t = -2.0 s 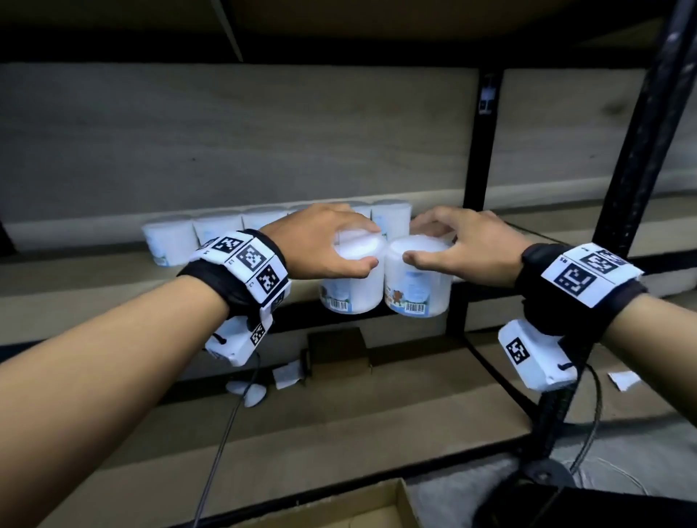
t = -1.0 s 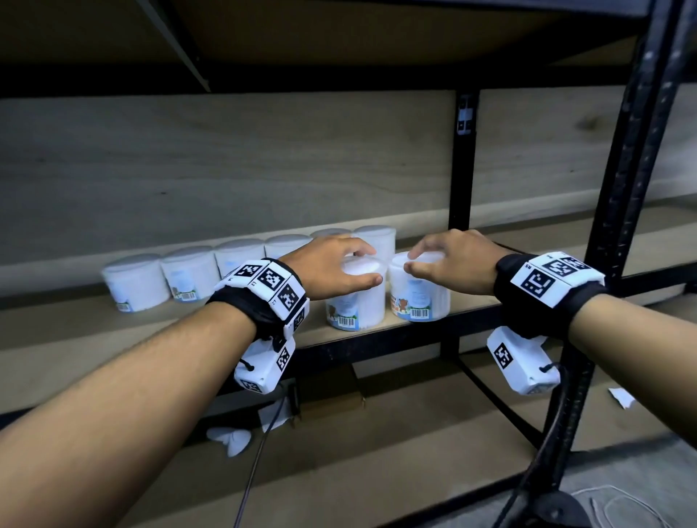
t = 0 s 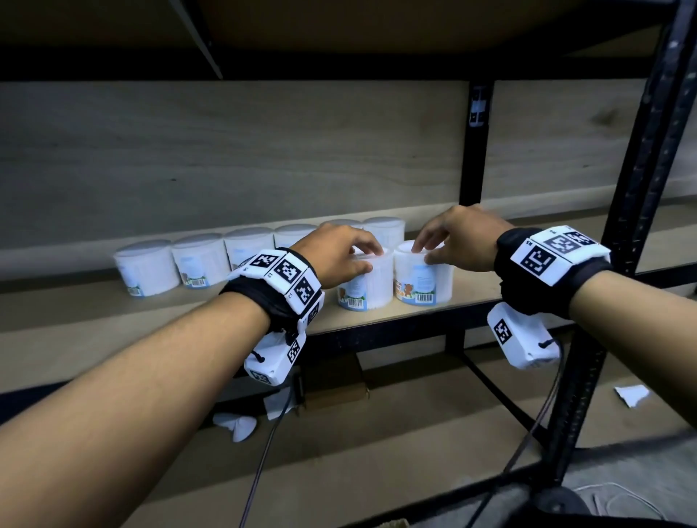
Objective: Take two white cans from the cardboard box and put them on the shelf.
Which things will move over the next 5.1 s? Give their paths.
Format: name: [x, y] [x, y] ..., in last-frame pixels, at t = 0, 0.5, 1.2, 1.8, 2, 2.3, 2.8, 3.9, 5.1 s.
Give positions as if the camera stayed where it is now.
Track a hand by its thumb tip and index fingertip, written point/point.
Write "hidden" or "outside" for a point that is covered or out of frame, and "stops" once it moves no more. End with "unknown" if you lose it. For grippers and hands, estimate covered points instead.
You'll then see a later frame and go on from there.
white cotton bud can: [366, 281] [359, 268] [357, 262] [356, 256] stops
white cotton bud can: [423, 275] [411, 262] [404, 256] [408, 247] stops
left hand: [370, 264]/[383, 252] [362, 255]/[372, 242] [351, 249]/[367, 236] [364, 286]/[373, 253] [367, 308]/[375, 274] [365, 390]/[377, 355] outside outside outside
right hand: [426, 258]/[416, 253] [415, 250]/[406, 244] [411, 242]/[401, 236] [418, 263]/[406, 246] [421, 285]/[407, 265] [416, 375]/[405, 350] outside/[395, 524] outside outside

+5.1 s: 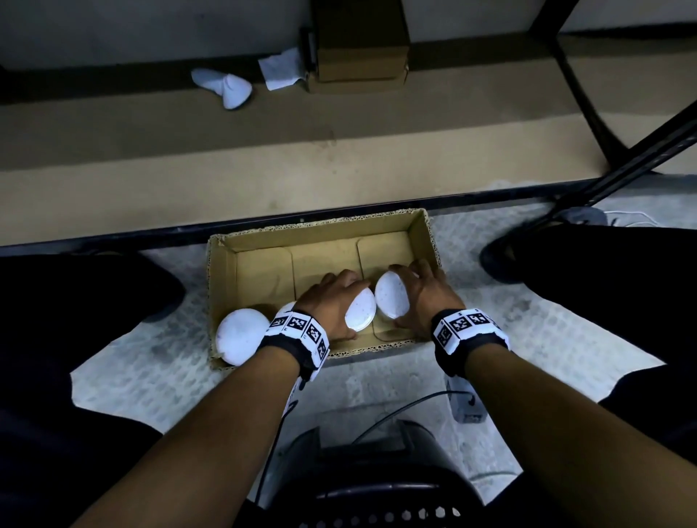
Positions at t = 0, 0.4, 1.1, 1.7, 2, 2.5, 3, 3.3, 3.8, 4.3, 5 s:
white cotton bud can: [358, 309] [358, 293] [317, 234] hidden hidden hidden hidden hidden hidden hidden outside
white cotton bud can: [392, 296] [396, 282] [410, 223] hidden hidden hidden hidden hidden hidden hidden outside
left hand: [356, 336]/[365, 282] [357, 322]/[363, 268] [339, 251]/[334, 158] unknown
right hand: [397, 321]/[395, 266] [397, 306]/[398, 251] [403, 250]/[405, 150] unknown

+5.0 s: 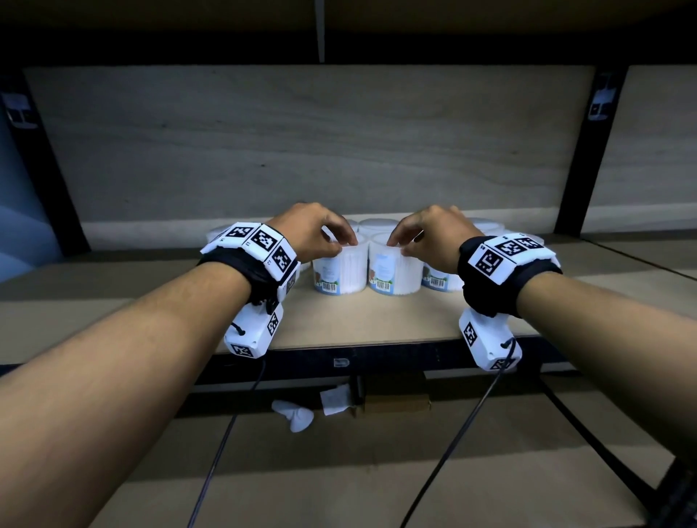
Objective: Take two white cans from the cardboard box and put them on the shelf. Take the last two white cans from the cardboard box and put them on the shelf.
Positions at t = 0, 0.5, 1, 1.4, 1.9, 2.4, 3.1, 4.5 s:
left hand: [336, 247]/[354, 242] [336, 268]/[353, 248] [343, 334]/[353, 309] [300, 493]/[316, 459] outside outside outside outside
right hand: [406, 249]/[391, 247] [411, 256]/[399, 241] [410, 307]/[405, 289] [389, 444]/[387, 431] outside outside outside outside

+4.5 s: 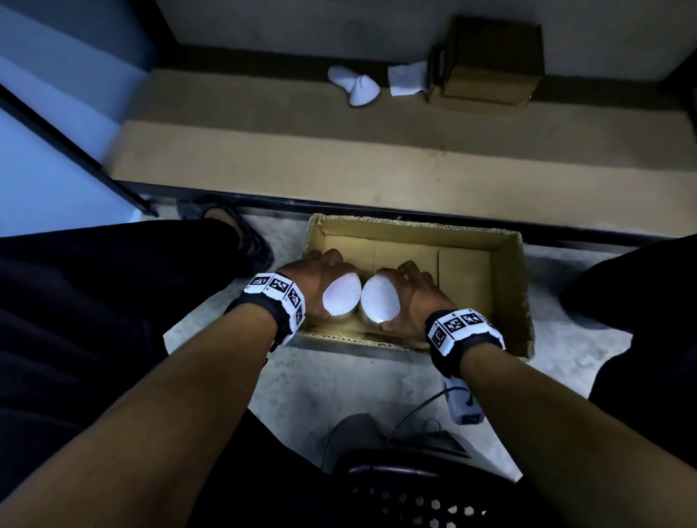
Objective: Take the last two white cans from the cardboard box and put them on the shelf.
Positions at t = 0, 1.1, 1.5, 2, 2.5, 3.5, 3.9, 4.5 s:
white cotton bud can: [341, 295] outside hidden hidden outside outside outside outside
white cotton bud can: [380, 299] outside hidden hidden hidden outside outside outside
left hand: [331, 319]/[354, 280] [307, 5]/outside unknown
right hand: [377, 323]/[381, 276] [466, 9]/outside unknown

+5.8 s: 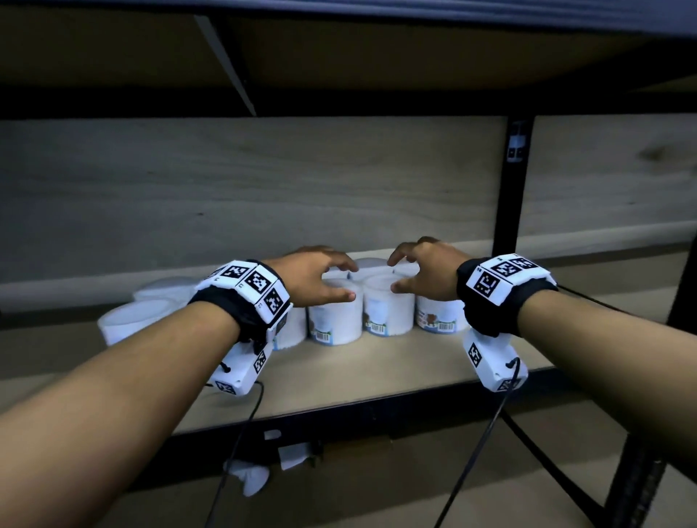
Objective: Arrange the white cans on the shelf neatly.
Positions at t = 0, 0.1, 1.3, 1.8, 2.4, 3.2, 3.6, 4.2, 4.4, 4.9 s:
white cotton bud can: [389, 305] [389, 305] [398, 318] [407, 330] [416, 342] stops
white cotton bud can: [440, 312] [440, 312] [453, 314] [470, 325] [482, 336] stops
left hand: [353, 294]/[356, 267] [369, 297]/[370, 270] [418, 308]/[411, 287] [434, 323]/[422, 299] [444, 334]/[432, 294] [438, 328]/[429, 312] [455, 318]/[400, 304] [427, 325]/[441, 300] [424, 325]/[439, 300] [455, 326]/[415, 305]
right hand: [389, 287]/[390, 263] [401, 288]/[404, 261] [437, 297]/[431, 282] [453, 309]/[444, 293] [463, 319]/[454, 298] [469, 318]/[462, 304] [493, 326]/[458, 310] [447, 306]/[460, 290] [452, 314]/[463, 301] [465, 319]/[453, 302]

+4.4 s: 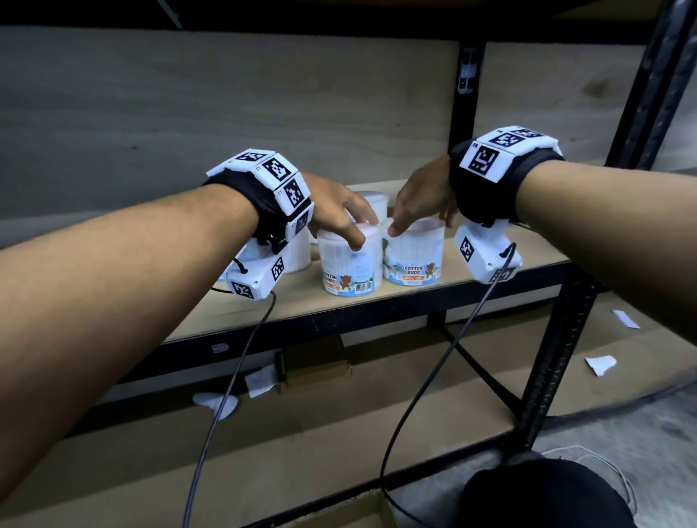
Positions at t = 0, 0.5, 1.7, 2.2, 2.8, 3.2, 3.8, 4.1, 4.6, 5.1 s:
white cotton bud can: [210, 236] [210, 236] [210, 236] [210, 236] [210, 236] [201, 239] [196, 245] [188, 256] [168, 272] [159, 284]
white cotton bud can: [297, 253] [297, 253] [297, 253] [297, 253] [297, 253] [292, 246] [295, 250] [297, 256] [297, 265] [295, 271]
left hand: [361, 243]/[377, 223] [388, 242]/[356, 229] [378, 226]/[332, 223] [286, 233]/[274, 212] [228, 236]/[238, 202] [234, 239]/[245, 213] [233, 242]/[247, 218] [232, 251]/[245, 228] [224, 260]/[239, 233] [224, 271]/[238, 238]
right hand: [388, 234]/[401, 224] [400, 238]/[391, 224] [396, 238]/[392, 219] [366, 224]/[364, 203] [274, 217]/[276, 196] [271, 230]/[262, 211] [282, 234]/[268, 222] [279, 238]/[266, 226] [266, 250]/[258, 235] [261, 255]/[256, 237]

